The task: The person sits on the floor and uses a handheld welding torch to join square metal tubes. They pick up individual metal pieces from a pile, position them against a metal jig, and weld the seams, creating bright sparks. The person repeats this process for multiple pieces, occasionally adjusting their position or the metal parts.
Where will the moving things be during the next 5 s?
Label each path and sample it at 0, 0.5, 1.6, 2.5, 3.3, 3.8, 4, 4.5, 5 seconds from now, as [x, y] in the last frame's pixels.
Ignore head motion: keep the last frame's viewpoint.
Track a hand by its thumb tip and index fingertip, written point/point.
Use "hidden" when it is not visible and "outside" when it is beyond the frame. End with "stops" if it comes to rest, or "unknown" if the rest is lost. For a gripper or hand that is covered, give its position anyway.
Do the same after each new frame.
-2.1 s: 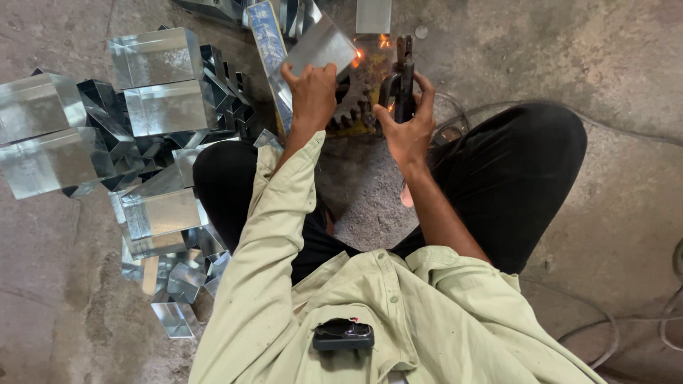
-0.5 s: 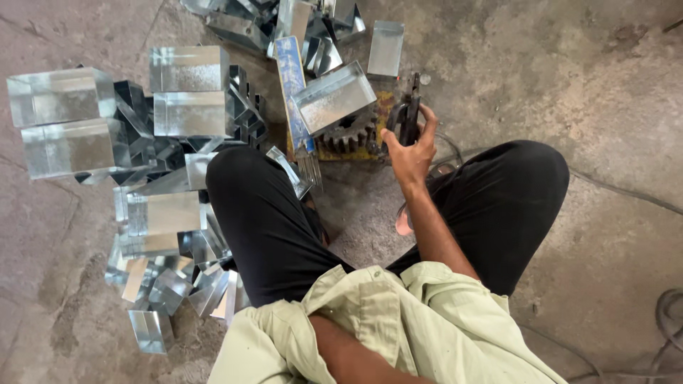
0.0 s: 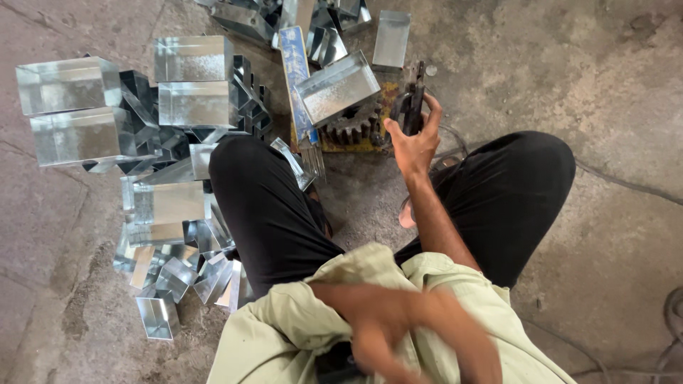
black welding electrode holder: [413, 102] [412, 104] [413, 104] [405, 96] [401, 92] [403, 95] stops
open rectangular sheet-metal box: [337, 89] [337, 89] [337, 89] [337, 73] [346, 61] [348, 63] [348, 64] stops
left hand: outside/[473, 382] outside [346, 65]/[337, 40] [343, 89]/[343, 83] [346, 117]/[350, 95] [355, 117]/[353, 103] [355, 118]/[352, 106] [357, 116]/[352, 113] [355, 120]/[352, 116]
right hand: [389, 120]/[424, 96] [391, 121]/[423, 98] [390, 121]/[423, 101] [386, 120]/[418, 95] [382, 118]/[413, 80] stops

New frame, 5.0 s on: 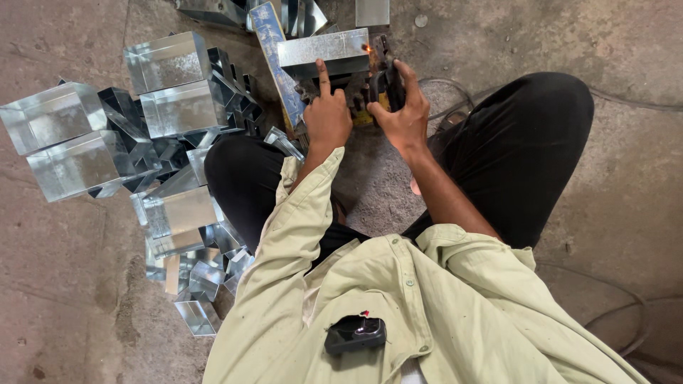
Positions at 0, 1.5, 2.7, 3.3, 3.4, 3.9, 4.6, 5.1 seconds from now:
black welding electrode holder: [390, 77] [384, 86] [378, 83] [370, 87] [371, 87] [369, 89] [374, 83] [373, 83]
open rectangular sheet-metal box: [323, 53] [309, 68] [312, 95] [313, 83] [313, 78] [305, 73] stops
left hand: [341, 108]/[337, 104] [326, 116]/[325, 103] [297, 78]/[311, 75] [298, 70]/[310, 64] [301, 60]/[306, 51] [288, 83]/[288, 76] [284, 75]/[285, 68] [285, 74]/[287, 67]
right hand: [372, 104]/[397, 59] [362, 100]/[390, 63] [361, 107]/[390, 75] [352, 114]/[382, 76] [353, 113]/[382, 77] [352, 110]/[380, 75] stops

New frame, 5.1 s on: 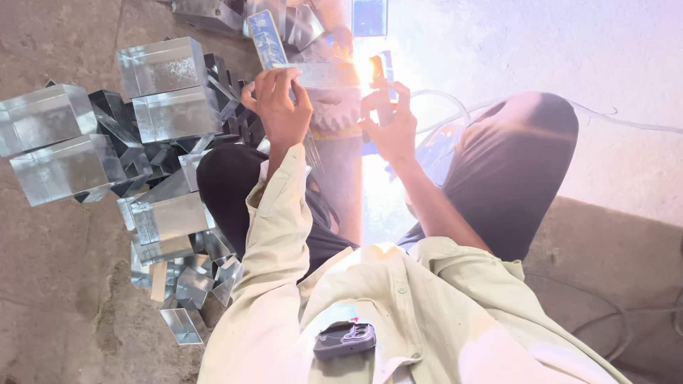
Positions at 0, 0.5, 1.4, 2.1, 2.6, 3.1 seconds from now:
black welding electrode holder: [383, 94] [381, 102] [385, 94] [381, 104] [381, 102] [599, 178]
open rectangular sheet-metal box: [317, 78] [318, 78] [306, 86] hidden hidden hidden
left hand: [296, 83]/[299, 75] [299, 82]/[301, 75] [313, 104]/[316, 70] [201, 88]/[134, 46] [266, 253]/[248, 251] [216, 253]/[211, 254]
right hand: [364, 119]/[390, 83] [365, 120]/[388, 83] [369, 116]/[403, 85] [365, 121]/[395, 87] [374, 115]/[399, 86] [657, 183]/[622, 167]

